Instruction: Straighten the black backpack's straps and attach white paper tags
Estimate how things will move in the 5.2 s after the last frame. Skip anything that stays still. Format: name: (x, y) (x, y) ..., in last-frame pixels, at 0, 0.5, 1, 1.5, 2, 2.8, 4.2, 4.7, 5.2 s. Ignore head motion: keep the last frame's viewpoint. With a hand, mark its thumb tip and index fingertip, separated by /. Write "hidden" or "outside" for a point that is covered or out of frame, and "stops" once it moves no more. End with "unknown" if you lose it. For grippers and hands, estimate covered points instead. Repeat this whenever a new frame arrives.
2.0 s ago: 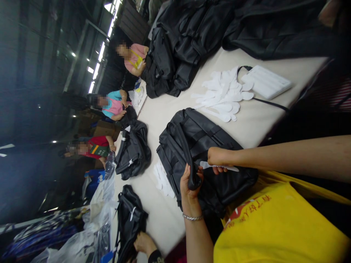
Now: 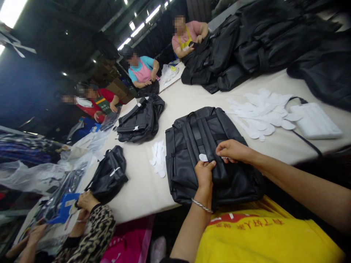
black backpack: (210, 155) (204, 157) (201, 159) (200, 159) (202, 158) (206, 157) (209, 157) stops
white paper tag: (211, 158) (206, 159) (203, 160) (206, 162) (208, 162) (208, 159) (217, 159) (221, 157) (220, 158)
left hand: (217, 162)/(212, 158) (207, 162)/(209, 160) (203, 165)/(203, 160) (202, 168)/(199, 160) (205, 169)/(204, 160) (205, 161)/(203, 164) (216, 160)/(216, 164) (217, 159)/(217, 162) (217, 161)/(217, 164)
right hand: (218, 155)/(218, 156) (208, 159)/(210, 162) (204, 159)/(205, 161) (208, 161)/(210, 163) (207, 162)/(209, 164) (212, 158)/(212, 155) (220, 157)/(223, 162) (224, 156)/(226, 161) (225, 156)/(227, 161)

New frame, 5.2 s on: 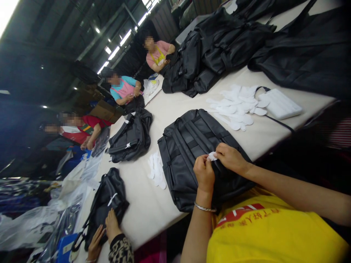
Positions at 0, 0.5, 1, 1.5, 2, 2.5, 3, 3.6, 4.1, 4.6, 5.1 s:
black backpack: (201, 157) (202, 157) (200, 158) (201, 158) (200, 157) (199, 157) (201, 157) (192, 176) (196, 171) (194, 175) (193, 176)
left hand: (209, 160)/(210, 163) (204, 158)/(203, 161) (207, 157)/(207, 160) (207, 159)/(205, 162) (208, 157)/(207, 161) (207, 157)/(208, 160) (192, 204)/(191, 190) (175, 191)/(177, 183) (174, 171)/(176, 168) (178, 181)/(170, 171) (180, 178)/(180, 171)
right hand: (215, 153)/(218, 158) (212, 155)/(216, 158) (218, 160)/(221, 163) (217, 157)/(221, 161) (217, 155)/(218, 158) (218, 162)/(210, 156) (215, 192)/(212, 186) (170, 146)/(179, 146) (171, 143)/(170, 144) (176, 137)/(174, 138) (177, 134)/(174, 134)

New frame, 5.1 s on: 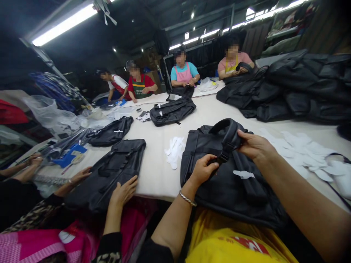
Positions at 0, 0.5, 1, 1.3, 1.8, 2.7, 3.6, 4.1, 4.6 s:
black backpack: (229, 172) (227, 172) (231, 173) (232, 172) (228, 168) (222, 167) (230, 164) (243, 167) (233, 167)
left hand: (218, 165)/(219, 161) (218, 164)/(219, 166) (215, 162)/(217, 158) (220, 160)/(228, 169) (220, 158)/(224, 162) (225, 167)/(222, 169) (207, 162)/(209, 166) (198, 160)/(202, 164) (205, 167)/(205, 170)
right hand: (237, 132)/(234, 129) (236, 134)/(234, 132) (235, 131)/(233, 128) (229, 129)/(230, 131) (236, 170)/(229, 167) (224, 175)/(226, 178) (219, 170)/(215, 170) (206, 160)/(204, 160) (219, 166)/(216, 164)

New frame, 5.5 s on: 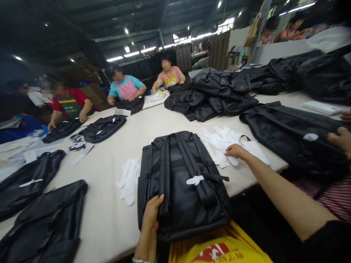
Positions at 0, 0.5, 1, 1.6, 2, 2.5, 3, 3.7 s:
black backpack: (181, 184) (185, 181) (189, 179) (192, 178) (189, 177) (185, 180) stops
white paper tag: (225, 153) (218, 157) (173, 187) (173, 189) (168, 189) (158, 194) (158, 194) (174, 190)
left hand: (166, 195)/(166, 198) (161, 195)/(163, 198) (154, 191)/(157, 194) (164, 196)/(165, 195) (165, 198)/(163, 192) (164, 199)/(163, 193) stops
right hand: (225, 154)/(228, 153) (211, 162)/(214, 162) (162, 192)/(163, 193) (170, 189)/(170, 190) (171, 190)/(172, 194) (166, 195)/(168, 200) (165, 195)/(163, 193) (175, 194)/(174, 185)

